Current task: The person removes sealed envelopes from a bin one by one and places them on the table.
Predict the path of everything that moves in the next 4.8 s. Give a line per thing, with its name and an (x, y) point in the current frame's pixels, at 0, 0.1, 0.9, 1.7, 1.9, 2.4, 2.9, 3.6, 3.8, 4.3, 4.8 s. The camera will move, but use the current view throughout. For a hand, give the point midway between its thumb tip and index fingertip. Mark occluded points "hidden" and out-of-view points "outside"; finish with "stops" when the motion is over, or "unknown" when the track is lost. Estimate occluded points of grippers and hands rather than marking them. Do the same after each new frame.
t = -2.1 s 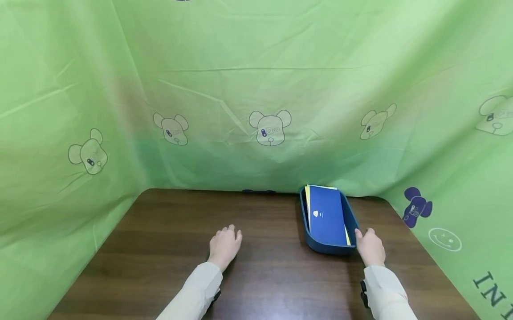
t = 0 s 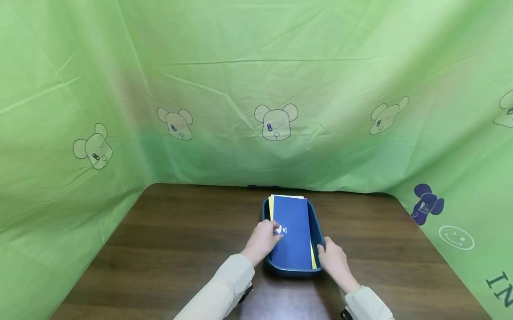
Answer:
dark blue plastic bin: (293, 238) (289, 240) (276, 251) stops
blue envelope: (292, 232) (288, 235) (278, 246) (281, 244) (281, 244) (285, 241) (273, 216) (219, 222) (222, 223) (223, 223) (224, 219)
yellow envelope: (272, 207) (268, 208) (259, 215) (277, 245) stops
left hand: (286, 235) (283, 235) (272, 242) (274, 241) (275, 241) (278, 246) (263, 233) (206, 232) (209, 233) (220, 238) (225, 234)
right hand: (328, 247) (324, 249) (313, 261) stops

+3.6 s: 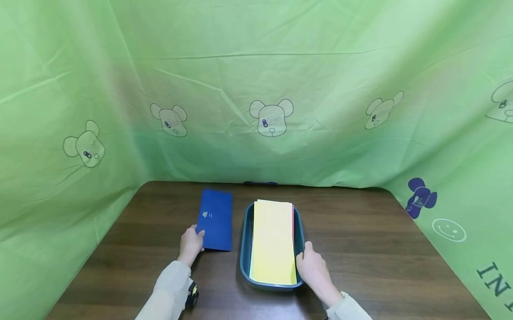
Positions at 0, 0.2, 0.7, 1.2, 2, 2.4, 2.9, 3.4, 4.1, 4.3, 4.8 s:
blue envelope: (215, 220) (218, 220) (219, 221) (220, 216) (219, 217) (220, 216) (222, 211) (222, 211) (221, 208) stops
left hand: (202, 229) (206, 230) (216, 235) (222, 231) (227, 238) (228, 237) (232, 233) (234, 233) (236, 235) (236, 234) (236, 230)

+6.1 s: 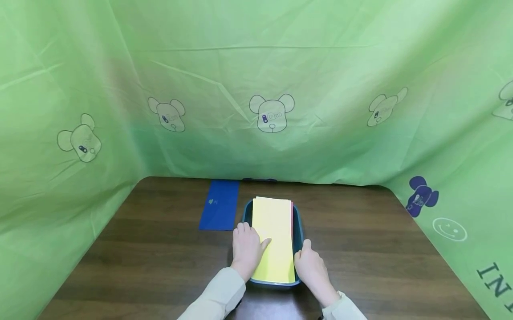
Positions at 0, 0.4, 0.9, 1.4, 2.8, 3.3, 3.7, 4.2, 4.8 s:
yellow envelope: (273, 239) (274, 239) (274, 237) (274, 237) (270, 228) (250, 225) (221, 231) (205, 250) (205, 271)
left hand: (265, 242) (263, 239) (266, 237) (264, 234) (258, 225) (237, 221) (207, 229) (190, 248) (191, 267)

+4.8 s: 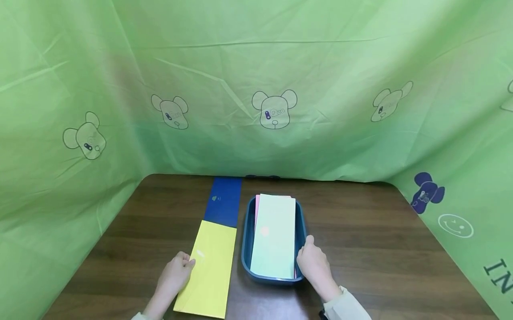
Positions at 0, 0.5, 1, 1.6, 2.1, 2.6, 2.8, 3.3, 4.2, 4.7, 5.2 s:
left hand: (195, 263) (196, 273) (197, 273) (198, 274) (205, 266) (209, 264) (220, 246) (262, 230) (269, 231) stops

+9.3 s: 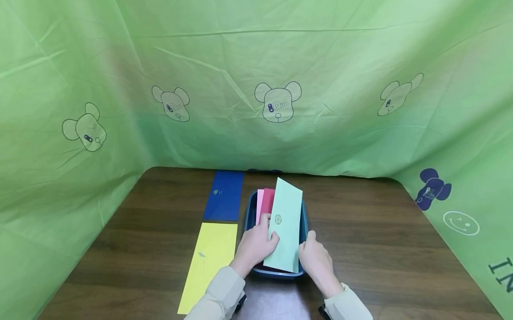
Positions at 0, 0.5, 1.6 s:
mint green envelope: (285, 226) (284, 224) (282, 214)

